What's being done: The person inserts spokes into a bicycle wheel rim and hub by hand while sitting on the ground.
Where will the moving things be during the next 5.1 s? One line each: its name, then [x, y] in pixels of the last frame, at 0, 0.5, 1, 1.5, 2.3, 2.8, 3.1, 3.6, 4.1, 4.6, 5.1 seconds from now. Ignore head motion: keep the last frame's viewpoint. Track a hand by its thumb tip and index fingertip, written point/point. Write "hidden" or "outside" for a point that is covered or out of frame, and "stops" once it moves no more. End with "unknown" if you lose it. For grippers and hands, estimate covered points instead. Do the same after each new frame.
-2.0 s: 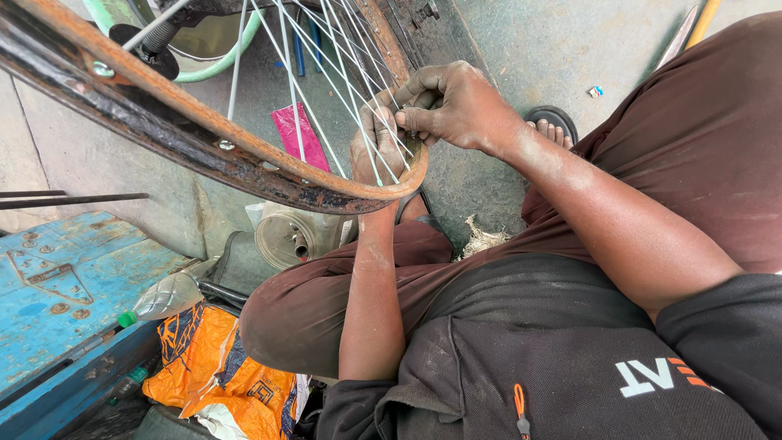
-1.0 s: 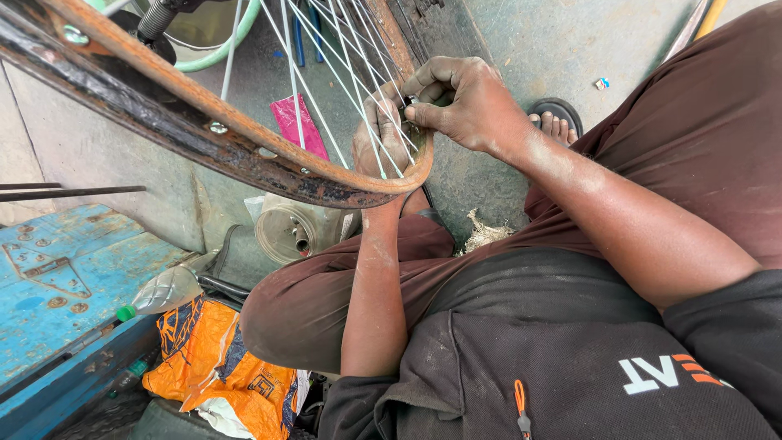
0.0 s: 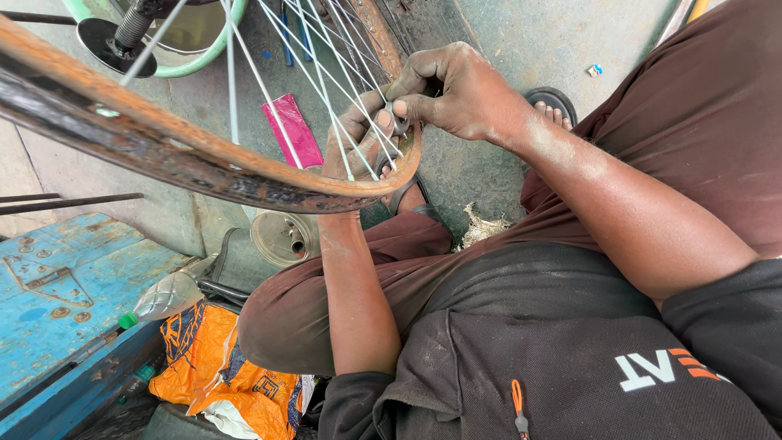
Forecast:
rusty spoked bicycle wheel: [232, 76] [228, 69] [231, 73] [226, 73] [217, 65] [220, 68] [224, 64] [221, 62] [227, 63] [235, 52] [243, 56]
round metal spoke wrench: [396, 120] [397, 118] [396, 130] [395, 118] [339, 114] [385, 118] [391, 122] [391, 138] [397, 125] [402, 125] [398, 109]
left hand: [386, 115]/[398, 94] [381, 116]/[392, 92] [398, 127]/[402, 111] [410, 114]/[390, 113] [330, 115]/[320, 96] [377, 121]/[376, 97] [375, 124]/[378, 99] [371, 144]/[400, 108] [418, 120]/[387, 136] [386, 125]/[388, 128] [390, 135]/[384, 117]
right hand: [396, 108]/[398, 96] [413, 96]/[416, 90] [425, 130]/[409, 109] [421, 114]/[411, 99] [415, 118]/[410, 93] [420, 138]/[408, 111] [417, 150]/[410, 113] [422, 174]/[423, 135] [426, 165]/[425, 127] [411, 136]/[400, 107] [403, 100]/[408, 86]

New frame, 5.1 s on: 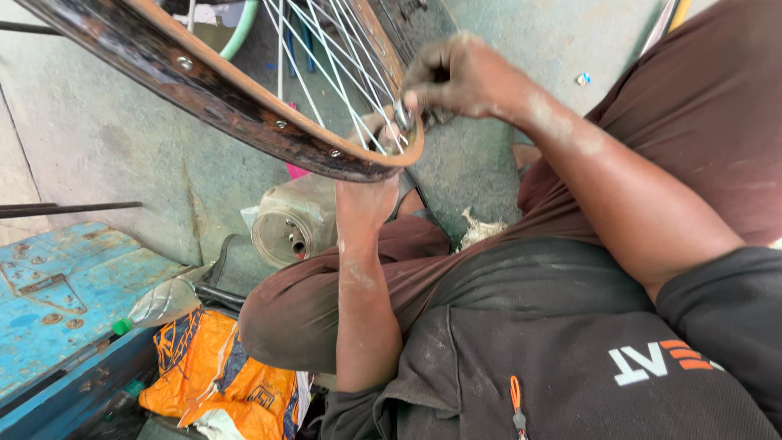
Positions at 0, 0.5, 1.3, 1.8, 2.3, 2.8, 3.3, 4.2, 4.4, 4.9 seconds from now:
rusty spoked bicycle wheel: [263, 59] [269, 58] [297, 69] [307, 65] [326, 64] [326, 64] [291, 37] [313, 25] [289, 29] [290, 31]
round metal spoke wrench: [403, 115] [400, 112] hidden hidden hidden [498, 4] [484, 1] outside stops
left hand: [396, 135]/[390, 119] [403, 161]/[395, 151] [384, 169]/[373, 158] [443, 258]/[426, 228] [406, 274]/[379, 244] [259, 232]/[223, 197] [403, 170]/[396, 155] [357, 155]/[347, 135] [411, 156]/[403, 149] [427, 157]/[403, 141]
right hand: [408, 105]/[412, 94] [402, 122]/[408, 92] [435, 8]/[439, 15] [440, 9]/[436, 5] unknown

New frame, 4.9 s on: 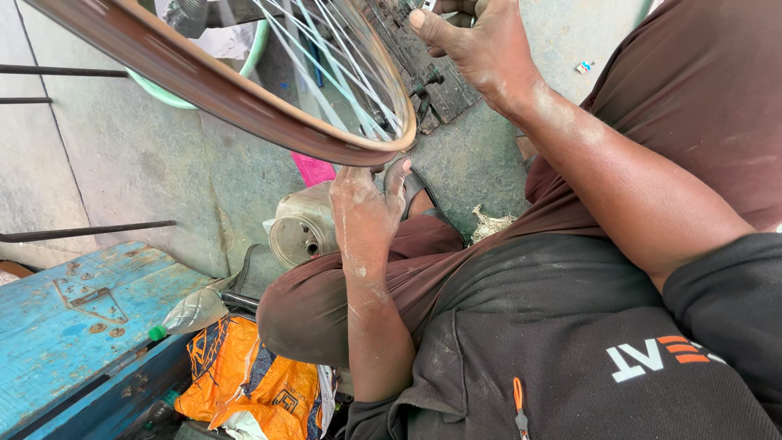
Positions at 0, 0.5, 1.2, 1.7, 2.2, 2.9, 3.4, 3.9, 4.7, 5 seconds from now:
rusty spoked bicycle wheel: [263, 55] [263, 54] [270, 70] [260, 76] [256, 80] [256, 83] [275, 80] [393, 91] [360, 75] [398, 27]
round metal spoke wrench: [429, 7] [423, 12] [421, 21] [424, 23] [421, 24] [422, 24] [423, 20] [424, 43] hidden hidden
left hand: [409, 161]/[386, 147] [415, 162]/[381, 148] [399, 155]/[387, 142] [274, 201]/[268, 178] [341, 200]/[325, 170] [360, 167]/[339, 166] [407, 181]/[384, 181] [296, 179]/[280, 172] [267, 186]/[267, 184] [279, 164]/[273, 165]
right hand: [416, 21]/[428, 17] [417, 33]/[427, 16] [416, 35]/[425, 26] [417, 36]/[425, 29] [415, 38]/[425, 32] [417, 38]/[428, 31] [417, 36]/[426, 27] [413, 56]/[411, 41] [375, 132]/[385, 94] [417, 126]/[420, 102]

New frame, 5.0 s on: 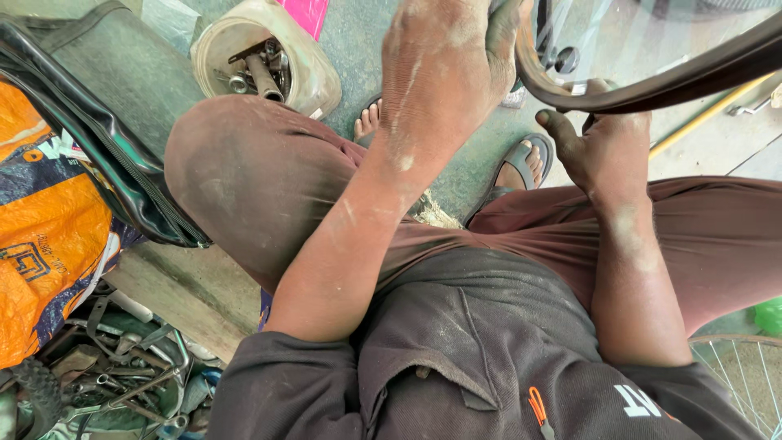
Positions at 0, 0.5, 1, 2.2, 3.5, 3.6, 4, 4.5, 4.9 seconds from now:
rusty spoked bicycle wheel: [635, 39] [642, 35] [642, 28] [633, 22] [637, 19] [631, 21] [635, 23] stops
left hand: outside outside [500, 16]/[454, 8] [496, 14]/[461, 6] [500, 21]/[472, 14] stops
right hand: [539, 114]/[570, 103] [533, 104]/[569, 81] [531, 96]/[551, 66] [608, 117]/[618, 109] [570, 113]/[588, 84] [645, 106]/[652, 88] [732, 96]/[706, 66] [557, 119]/[583, 85] [777, 109]/[741, 86]

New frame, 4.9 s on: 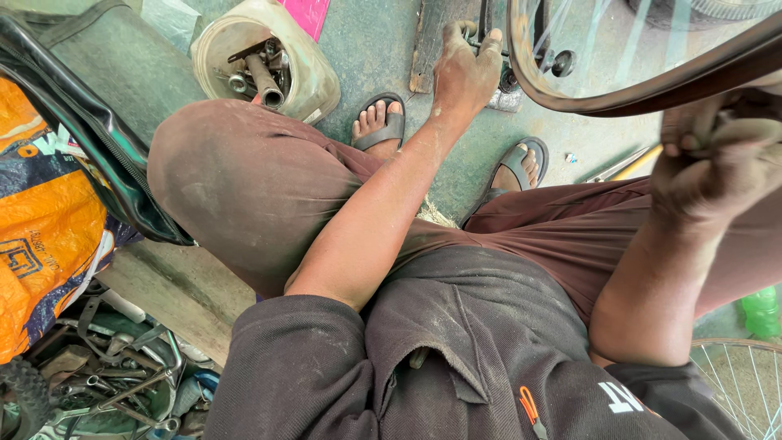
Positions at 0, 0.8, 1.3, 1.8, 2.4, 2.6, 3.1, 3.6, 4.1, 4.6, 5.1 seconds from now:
rusty spoked bicycle wheel: [631, 40] [632, 29] [633, 34] [631, 41] [638, 47] [637, 49] [653, 43] [621, 34] outside outside outside
round metal spoke wrench: hidden hidden [691, 122] hidden hidden hidden hidden hidden [718, 86] [693, 82] [662, 83]
left hand: [495, 36]/[469, 27] [494, 35]/[467, 26] [495, 35]/[471, 27] [492, 38]/[468, 30] [496, 41]/[471, 34] [497, 41]/[473, 33] [495, 41]/[470, 34] [481, 49]/[462, 42] [496, 108]/[506, 58] [522, 121]/[537, 106] [685, 135]/[686, 82]
right hand: [752, 129]/[720, 106] [680, 128]/[658, 103] [726, 141]/[686, 93] [632, 112]/[639, 116] [543, 130]/[571, 102] [540, 113]/[552, 100] [589, 139]/[606, 122] [593, 137]/[607, 111] [731, 77]/[740, 71] [708, 70]/[709, 61] [674, 72]/[675, 66]

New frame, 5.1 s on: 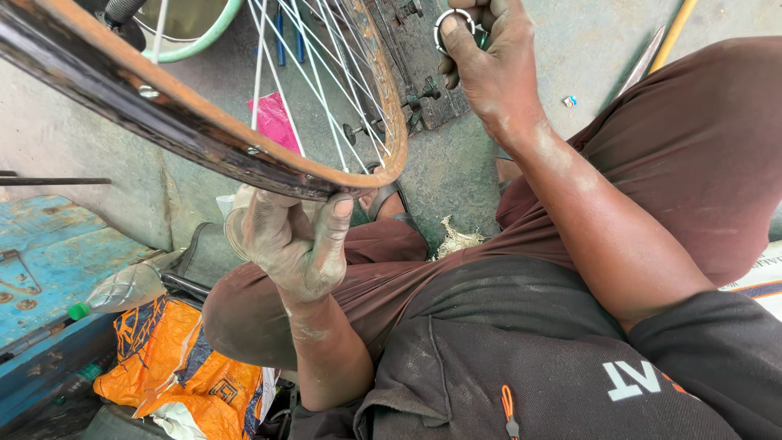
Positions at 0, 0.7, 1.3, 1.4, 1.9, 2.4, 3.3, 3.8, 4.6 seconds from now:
rusty spoked bicycle wheel: [242, 71] [220, 70] [239, 61] [239, 62] [253, 59] [252, 62] [258, 61] [264, 65] [244, 60]
round metal spoke wrench: [455, 32] [454, 34] [456, 37] [456, 39] [458, 41] [456, 42] [453, 48] [454, 51] [441, 58]
left hand: [344, 196]/[316, 170] [382, 173]/[393, 152] [327, 215]/[314, 184] [307, 205]/[294, 179] [375, 196]/[366, 180] [350, 179]/[337, 166] [411, 186]/[388, 175] [404, 184]/[394, 172] [344, 194]/[353, 169]
right hand: [449, 21]/[452, 9] [448, 23]/[452, 9] [452, 26]/[452, 21] [451, 27]/[450, 23] [450, 32]/[452, 30] [454, 33]/[457, 49] [451, 39]/[452, 53] [451, 40]/[457, 53] [441, 42]/[443, 39]

